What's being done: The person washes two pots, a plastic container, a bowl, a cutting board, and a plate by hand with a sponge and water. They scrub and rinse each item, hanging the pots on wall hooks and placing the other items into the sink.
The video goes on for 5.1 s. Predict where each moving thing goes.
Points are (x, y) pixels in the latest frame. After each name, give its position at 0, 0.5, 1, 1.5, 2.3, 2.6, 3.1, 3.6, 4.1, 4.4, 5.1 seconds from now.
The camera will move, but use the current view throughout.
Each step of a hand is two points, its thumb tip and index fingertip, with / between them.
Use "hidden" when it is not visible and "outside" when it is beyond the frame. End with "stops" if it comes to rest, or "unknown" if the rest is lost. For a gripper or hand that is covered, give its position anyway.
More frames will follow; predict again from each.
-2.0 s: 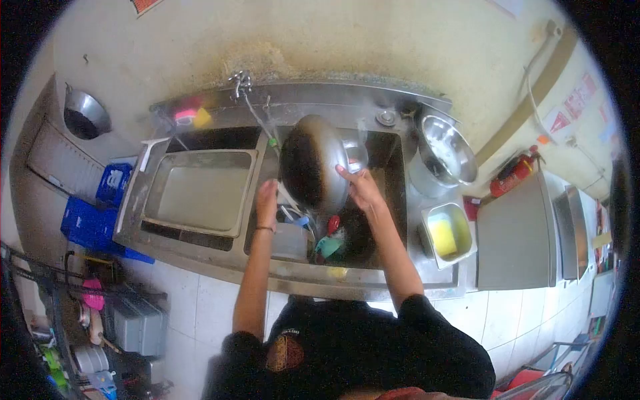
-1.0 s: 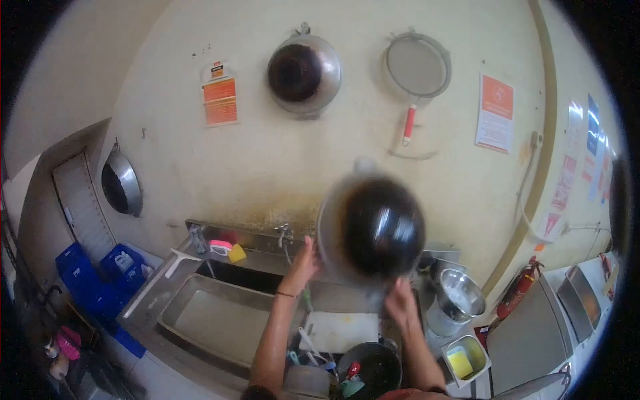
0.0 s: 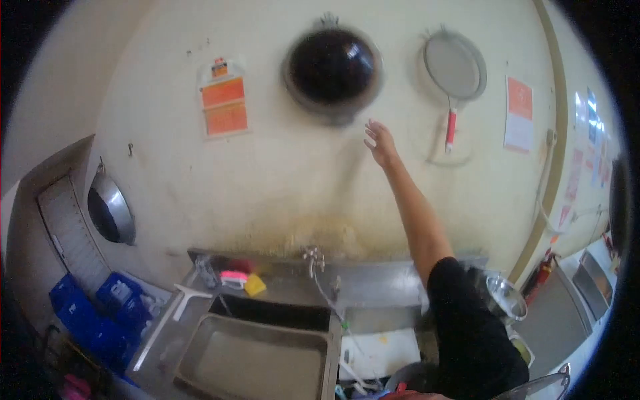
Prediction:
smaller two-handled wok: (415, 380) (418, 392) (414, 391) (436, 350) (449, 354) (438, 371) (393, 369) (402, 371) (397, 379) (400, 374) (406, 375)
yellow dish sponge: (508, 363) (508, 363) (508, 363) (508, 363) (508, 363) (506, 362) (504, 351) (377, 384) (400, 395) (374, 388) (383, 378)
red plastic spoon: (401, 389) (401, 389) (401, 389) (400, 388) (393, 361) (408, 362) hidden hidden hidden hidden hidden

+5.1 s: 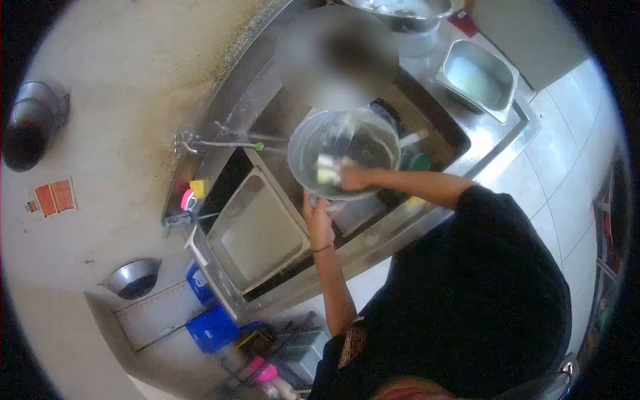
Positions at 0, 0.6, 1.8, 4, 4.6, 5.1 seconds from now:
smaller two-handled wok: (344, 154) (349, 155) (334, 136) (315, 133) (312, 140) (319, 145)
yellow dish sponge: (328, 170) (313, 111) (358, 168) (466, 80) stops
left hand: (327, 198)/(314, 183) (322, 177)/(324, 179) (297, 167)/(309, 151) (310, 148)/(308, 138) (296, 158)/(292, 160) (313, 176)/(317, 178)
right hand: (340, 178)/(328, 163) (329, 128)/(319, 117) (369, 169)/(353, 156) (305, 156)/(287, 158) (310, 109)/(293, 104) (331, 103)/(335, 100)

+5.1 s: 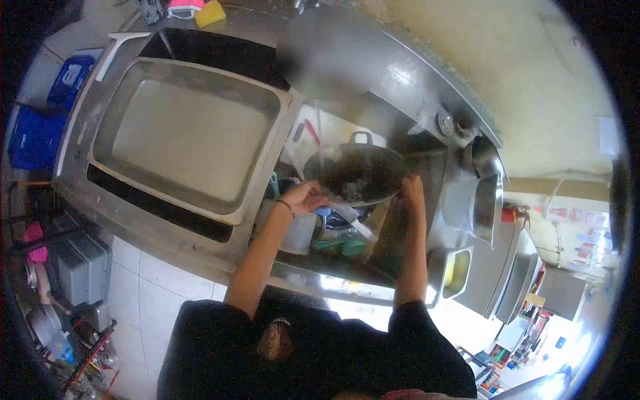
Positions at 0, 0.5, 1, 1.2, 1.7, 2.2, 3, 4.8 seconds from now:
smaller two-handled wok: (356, 174) (361, 168) (332, 170) (329, 173) (353, 150) (364, 162) (350, 169) hidden
left hand: (319, 181)/(320, 187) (324, 188)/(329, 193) (321, 171)/(318, 180) (323, 172)/(315, 179) (308, 167)/(302, 157) (320, 187)/(322, 194) (331, 215)/(339, 176) unknown
right hand: (403, 176)/(403, 175) (399, 161)/(403, 167) (374, 185)/(365, 188) (360, 191)/(354, 190) (365, 190)/(383, 184) (390, 191)/(407, 180) (356, 167)/(354, 168) unknown

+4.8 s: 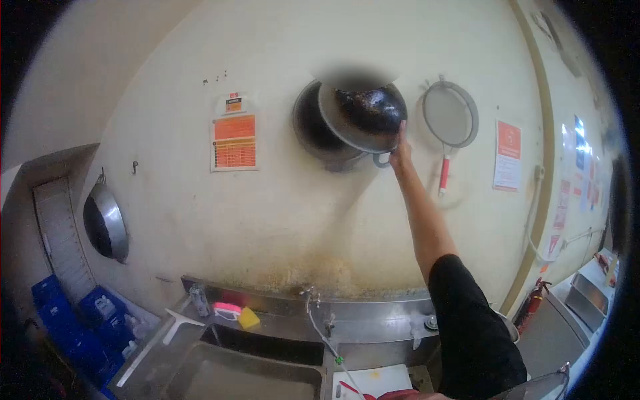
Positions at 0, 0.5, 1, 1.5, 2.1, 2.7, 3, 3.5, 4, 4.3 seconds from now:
smaller two-handled wok: hidden (364, 117) (402, 397) (377, 399) (384, 395) (410, 372) (415, 306) hidden hidden hidden

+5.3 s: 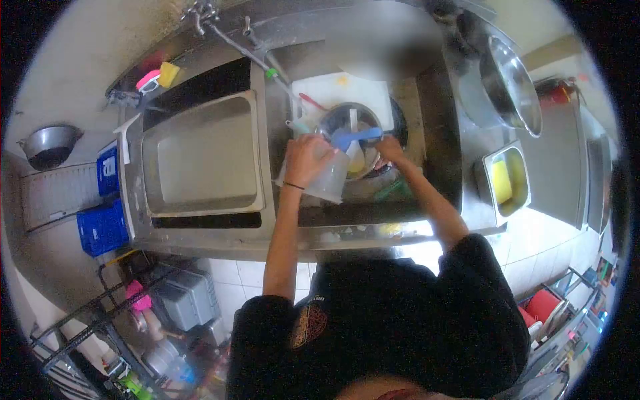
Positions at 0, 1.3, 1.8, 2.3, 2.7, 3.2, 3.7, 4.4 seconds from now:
yellow dish sponge: (501, 181) (501, 181) (501, 181) (501, 181) (501, 181) (501, 181) (498, 180) (512, 153)
translucent plastic container: (318, 172) (309, 147) (310, 154) (326, 165) (333, 180) (321, 164) (314, 118) (339, 120)
translucent plastic lid: (340, 177) (335, 155) (326, 150) (342, 153) (364, 147) (383, 164) (381, 183) (381, 183)
steel bowl with plastic utensils: (352, 138) (350, 92) stops
left hand: (336, 152)/(324, 142) (339, 176)/(293, 135) (320, 149)/(292, 133) (326, 158)/(300, 146) (326, 171)/(314, 166) (306, 178)/(307, 176) (290, 133)/(294, 132) (331, 145)/(341, 137)
right hand: (370, 141)/(378, 144) (321, 135)/(328, 132) (329, 170)/(331, 149) (337, 173)/(341, 161) (367, 153)/(373, 149) (401, 153)/(408, 145) (504, 189)/(512, 180) (517, 166)/(522, 162)

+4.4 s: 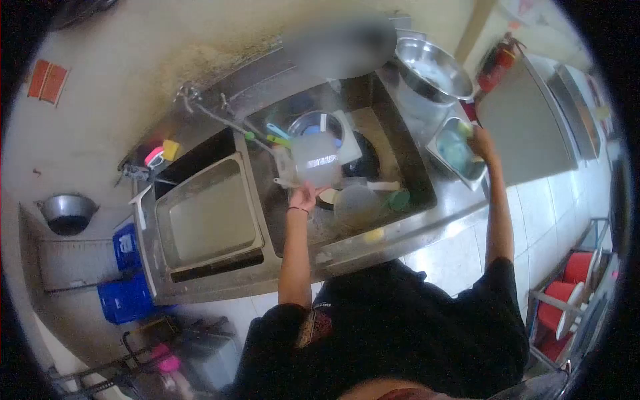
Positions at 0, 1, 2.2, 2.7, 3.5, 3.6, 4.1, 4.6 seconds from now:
yellow dish sponge: (467, 130) (278, 157) (287, 193) (277, 163) (271, 183) (271, 189) (277, 159) (267, 181)
translucent plastic container: (314, 162) (296, 142) (304, 180) (300, 178) (297, 177) (298, 184) (290, 177) (289, 173)
left hand: (305, 179)/(314, 172) (281, 163)/(272, 131) (285, 202)/(269, 170) (283, 206)/(264, 177) (274, 202)/(256, 174) (281, 206)/(268, 178) (273, 204)/(248, 179) (278, 205)/(250, 181)
right hand: (469, 135)/(472, 129) (285, 148)/(281, 134) (289, 181)/(281, 176) (287, 167)/(285, 163) (280, 192)/(279, 184) (271, 183)/(272, 172) (281, 163)/(284, 150) (274, 185)/(271, 176)

